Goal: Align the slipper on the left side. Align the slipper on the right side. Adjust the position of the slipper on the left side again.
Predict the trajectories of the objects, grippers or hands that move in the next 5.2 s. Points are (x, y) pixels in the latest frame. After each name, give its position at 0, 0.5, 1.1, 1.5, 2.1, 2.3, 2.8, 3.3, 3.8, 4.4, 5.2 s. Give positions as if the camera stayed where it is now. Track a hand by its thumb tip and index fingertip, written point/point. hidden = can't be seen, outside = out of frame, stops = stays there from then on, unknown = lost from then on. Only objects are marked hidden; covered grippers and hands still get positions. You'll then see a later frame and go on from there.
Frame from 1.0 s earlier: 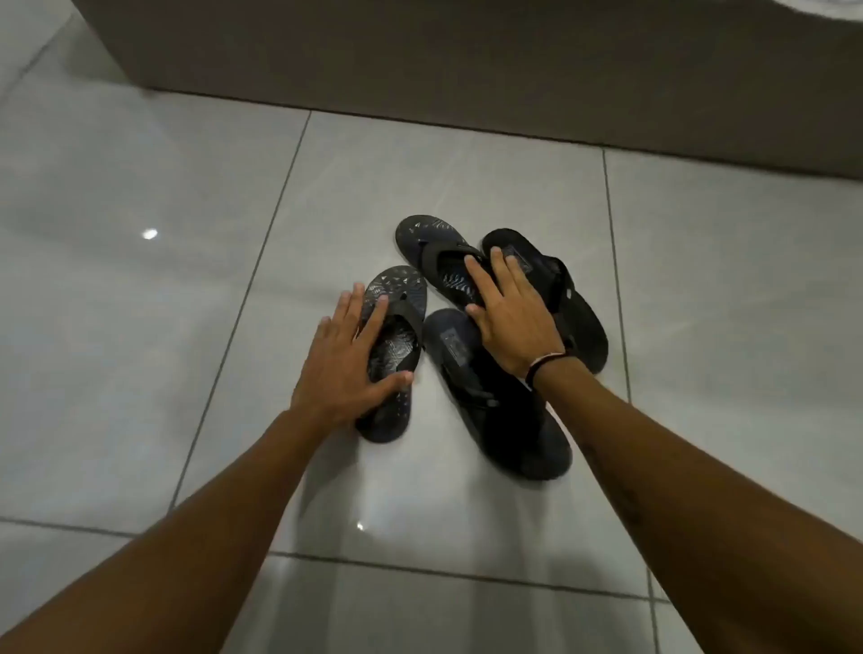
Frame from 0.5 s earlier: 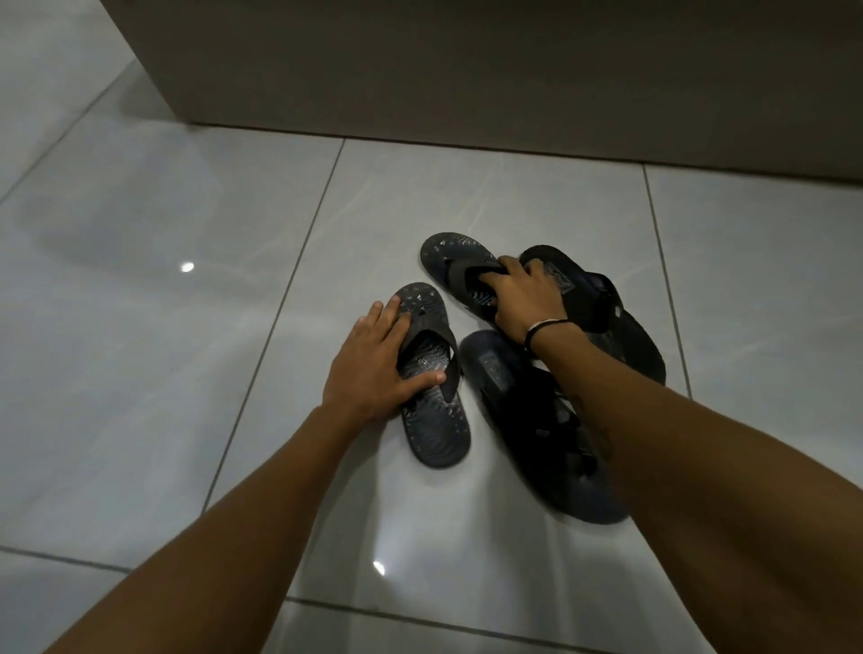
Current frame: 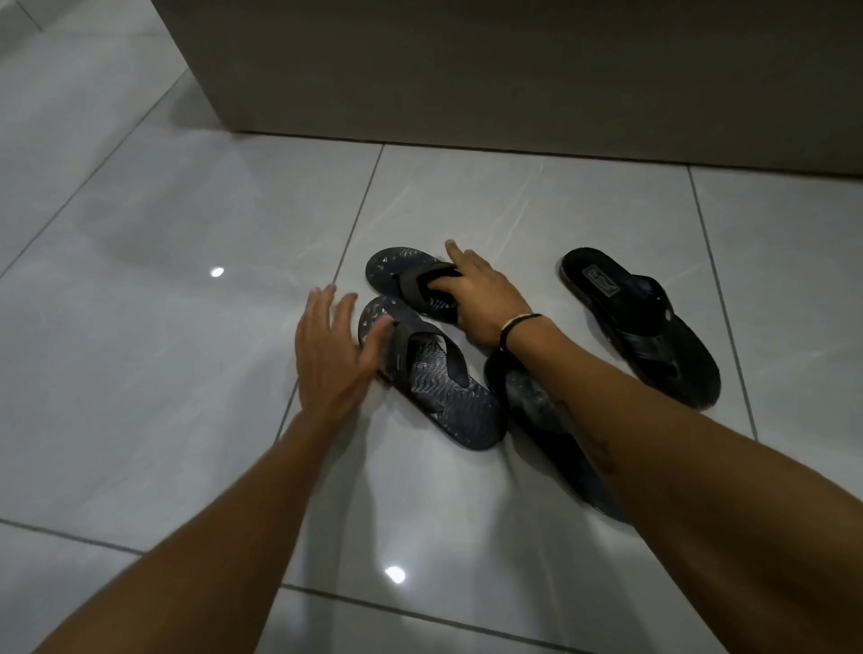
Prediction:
patterned dark flip-flop: (430, 373) (419, 367) (436, 352) (433, 353) (395, 362) (395, 366) (399, 364) (399, 364) (399, 364) (399, 364) (324, 359)
patterned dark flip-flop: (429, 286) (450, 296) (387, 321) (379, 330) (334, 351) (332, 353) (333, 356) (333, 356) (333, 356) (333, 356) (280, 344)
black sandal with heel label: (556, 434) (556, 434) (556, 434) (556, 434) (556, 434) (556, 434) (621, 441) (624, 403) (620, 377) (618, 371) (624, 368)
black sandal with heel label: (641, 325) (641, 325) (641, 325) (641, 325) (641, 325) (641, 325) (629, 315) (681, 347) (717, 383) (719, 388) hidden
left hand: (387, 316)/(353, 294) (449, 303)/(455, 282) (388, 315)/(385, 310) (381, 327)/(378, 298) (332, 351)/(336, 321) (338, 327)/(340, 310) (631, 443)/(586, 363) (612, 447)/(634, 353) (608, 414)/(626, 325) (595, 401)/(600, 302) (266, 392)/(285, 318)
right hand: (461, 307)/(433, 280) (424, 411)/(424, 372) (471, 365)/(443, 343) (424, 396)/(439, 315) (384, 409)/(394, 325) (402, 392)/(411, 302) (623, 348)/(616, 313) (663, 368)/(668, 363) (711, 391)/(711, 344) (673, 375)/(702, 309) (308, 413)/(327, 335)

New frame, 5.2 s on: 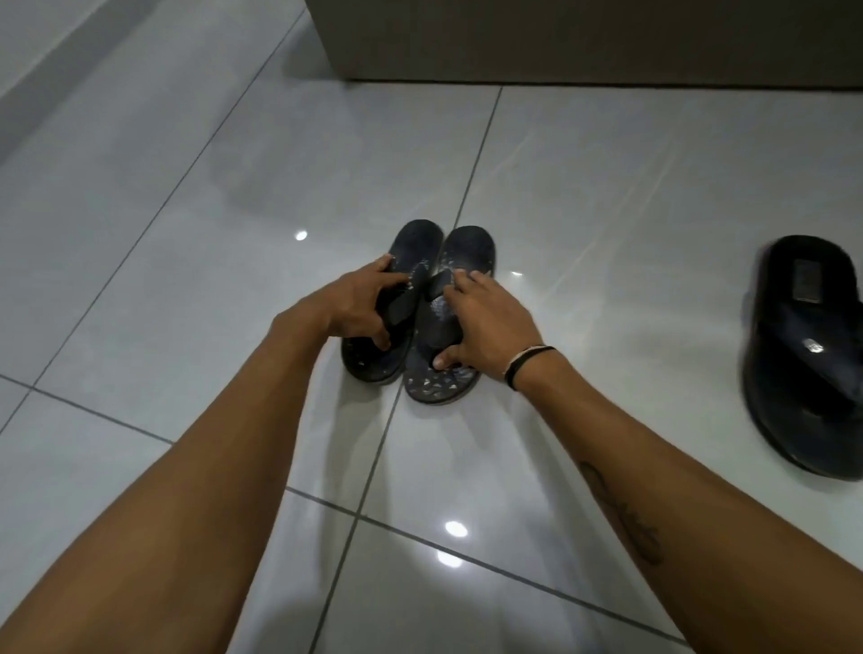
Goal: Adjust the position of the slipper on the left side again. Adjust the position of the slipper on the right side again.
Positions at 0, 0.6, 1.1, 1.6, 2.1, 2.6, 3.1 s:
patterned dark flip-flop: (449, 316) (367, 315) (379, 333) (379, 333) hidden hidden hidden
patterned dark flip-flop: (395, 299) (323, 299) (314, 283) (314, 283) hidden hidden hidden
black sandal with heel label: (809, 355) (809, 355) (809, 355) (783, 350) (800, 355) outside outside
left hand: (387, 346)/(404, 272) (306, 345)/(331, 284) (445, 292)/(438, 208) (848, 410)/(827, 284) outside outside outside
right hand: (433, 370)/(450, 291) (342, 362)/(368, 290) (524, 283)/(562, 212) outside outside outside outside

